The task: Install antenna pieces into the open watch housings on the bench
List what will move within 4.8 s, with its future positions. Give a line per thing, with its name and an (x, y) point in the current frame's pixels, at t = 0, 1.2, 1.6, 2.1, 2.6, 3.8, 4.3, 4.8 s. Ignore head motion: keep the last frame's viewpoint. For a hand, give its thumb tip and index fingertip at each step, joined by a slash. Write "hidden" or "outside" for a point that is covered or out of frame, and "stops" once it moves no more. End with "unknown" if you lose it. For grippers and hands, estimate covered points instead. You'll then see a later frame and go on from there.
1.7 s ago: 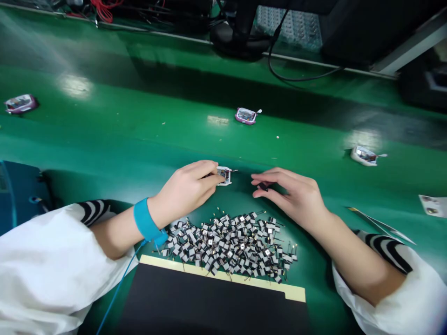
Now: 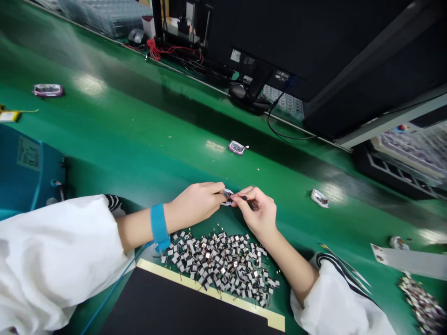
white open watch housing: (226, 197) (245, 206) (237, 205) (235, 206) (230, 205) (223, 198) (223, 196) (228, 198)
black plastic pry stick: (244, 198) (238, 195) hidden hidden hidden (238, 189) (238, 196) (232, 194)
left hand: (219, 200)/(225, 201) (223, 205)/(236, 193) (223, 209)/(235, 180) (224, 211)/(236, 182) (222, 211)/(233, 182) (227, 205)/(227, 178) (226, 205)/(225, 181) (226, 207)/(225, 185)
right hand: (234, 197)/(241, 205) (233, 196)/(233, 196) (226, 205)/(226, 200) (233, 202)/(228, 199) (227, 196)/(231, 201) (228, 185)/(226, 188) (227, 192)/(224, 193) (226, 191)/(225, 193)

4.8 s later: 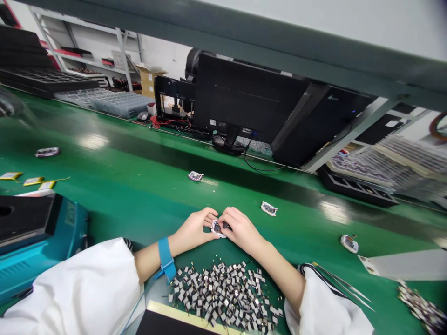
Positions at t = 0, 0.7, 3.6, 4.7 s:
white open watch housing: (218, 227) (214, 219) (144, 177) (144, 177)
purple open watch housing: (196, 176) (196, 176) (232, 230) (211, 241)
black plastic pry stick: (226, 225) (236, 218) hidden (235, 224)
left hand: (222, 238)/(218, 218) (217, 224)/(211, 212) (189, 216)/(190, 214) (207, 228)/(206, 205)
right hand: (220, 224)/(219, 225) (227, 216)/(222, 216) (217, 238)/(218, 221) (223, 225)/(220, 217)

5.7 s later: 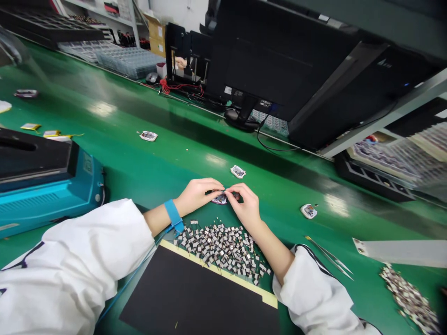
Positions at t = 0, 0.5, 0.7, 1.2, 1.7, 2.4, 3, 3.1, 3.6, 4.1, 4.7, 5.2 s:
black plastic pry stick: (236, 195) (234, 198) (233, 200) (232, 203) (229, 203) (230, 203) (230, 204) (230, 204) (240, 199) (234, 201) (229, 205) (228, 201)
left hand: (222, 192)/(226, 191) (219, 192)/(221, 192) (220, 196)/(223, 196) (215, 202)/(217, 202) (213, 203)/(215, 204) (214, 202)/(220, 204) (216, 204)/(221, 203) (215, 203)/(220, 203) (215, 204)/(219, 204) (212, 202)/(213, 207) stops
right hand: (228, 192)/(227, 193) (226, 200)/(231, 184) (224, 207)/(228, 185) (222, 207)/(221, 189) (220, 208)/(219, 192) (220, 208)/(219, 194) (220, 208)/(220, 194) (220, 208)/(220, 193) (236, 199)/(229, 191) (223, 203)/(225, 197) (219, 204)/(220, 202) (217, 205)/(226, 204)

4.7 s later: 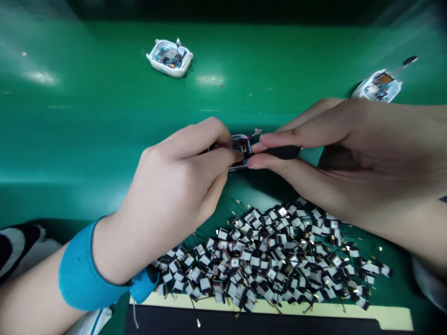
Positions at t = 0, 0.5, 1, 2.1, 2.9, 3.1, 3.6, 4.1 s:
purple open watch housing: (238, 152) (240, 160) (255, 142) (261, 176) (286, 151) (280, 139) (271, 136) (253, 148)
black plastic pry stick: (279, 152) (280, 142) (322, 94) hidden hidden hidden hidden hidden
left hand: (231, 160)/(233, 167) (234, 164)/(234, 168) (248, 160)/(255, 153) (267, 188)/(277, 120) (266, 175)/(269, 99) (260, 167)/(262, 99) (259, 166)/(252, 100) (255, 170)/(248, 113)
right hand: (249, 160)/(248, 152) (247, 165)/(272, 154) (307, 102)/(321, 112) (280, 168)/(260, 163) (266, 136)/(251, 143) (270, 135)/(250, 140) (255, 130)/(252, 133) (247, 143)/(249, 146)

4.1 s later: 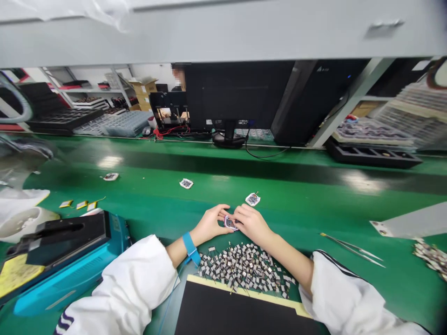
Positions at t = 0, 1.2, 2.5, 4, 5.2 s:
purple open watch housing: (230, 222) (166, 189) (160, 187) stops
white open watch housing: (186, 183) (171, 189) (211, 251) (231, 237) (240, 223)
left hand: (235, 232)/(231, 208) (167, 184)/(163, 181) (214, 244)/(224, 243) (228, 226)/(231, 225) (236, 228)/(239, 230)
right hand: (232, 219)/(233, 221) (185, 184)/(187, 179) (235, 228)/(238, 230) (236, 235)/(232, 222) (241, 234)/(240, 225)

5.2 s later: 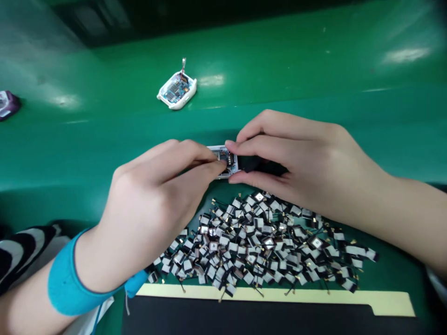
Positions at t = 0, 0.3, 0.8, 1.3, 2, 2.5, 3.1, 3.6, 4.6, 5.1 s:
black plastic pry stick: (258, 165) (260, 166) (257, 168) (257, 168) (256, 167) (266, 163) (283, 155) (246, 158) (242, 158) (312, 123)
left hand: (217, 173)/(228, 172) (221, 169)/(231, 174) (224, 173)/(226, 175) (223, 176)/(226, 175) (221, 179)/(225, 174) (220, 173)/(221, 175) (216, 175)/(221, 176) (213, 173)/(215, 184) (218, 176)/(215, 179) (216, 185)/(236, 151)

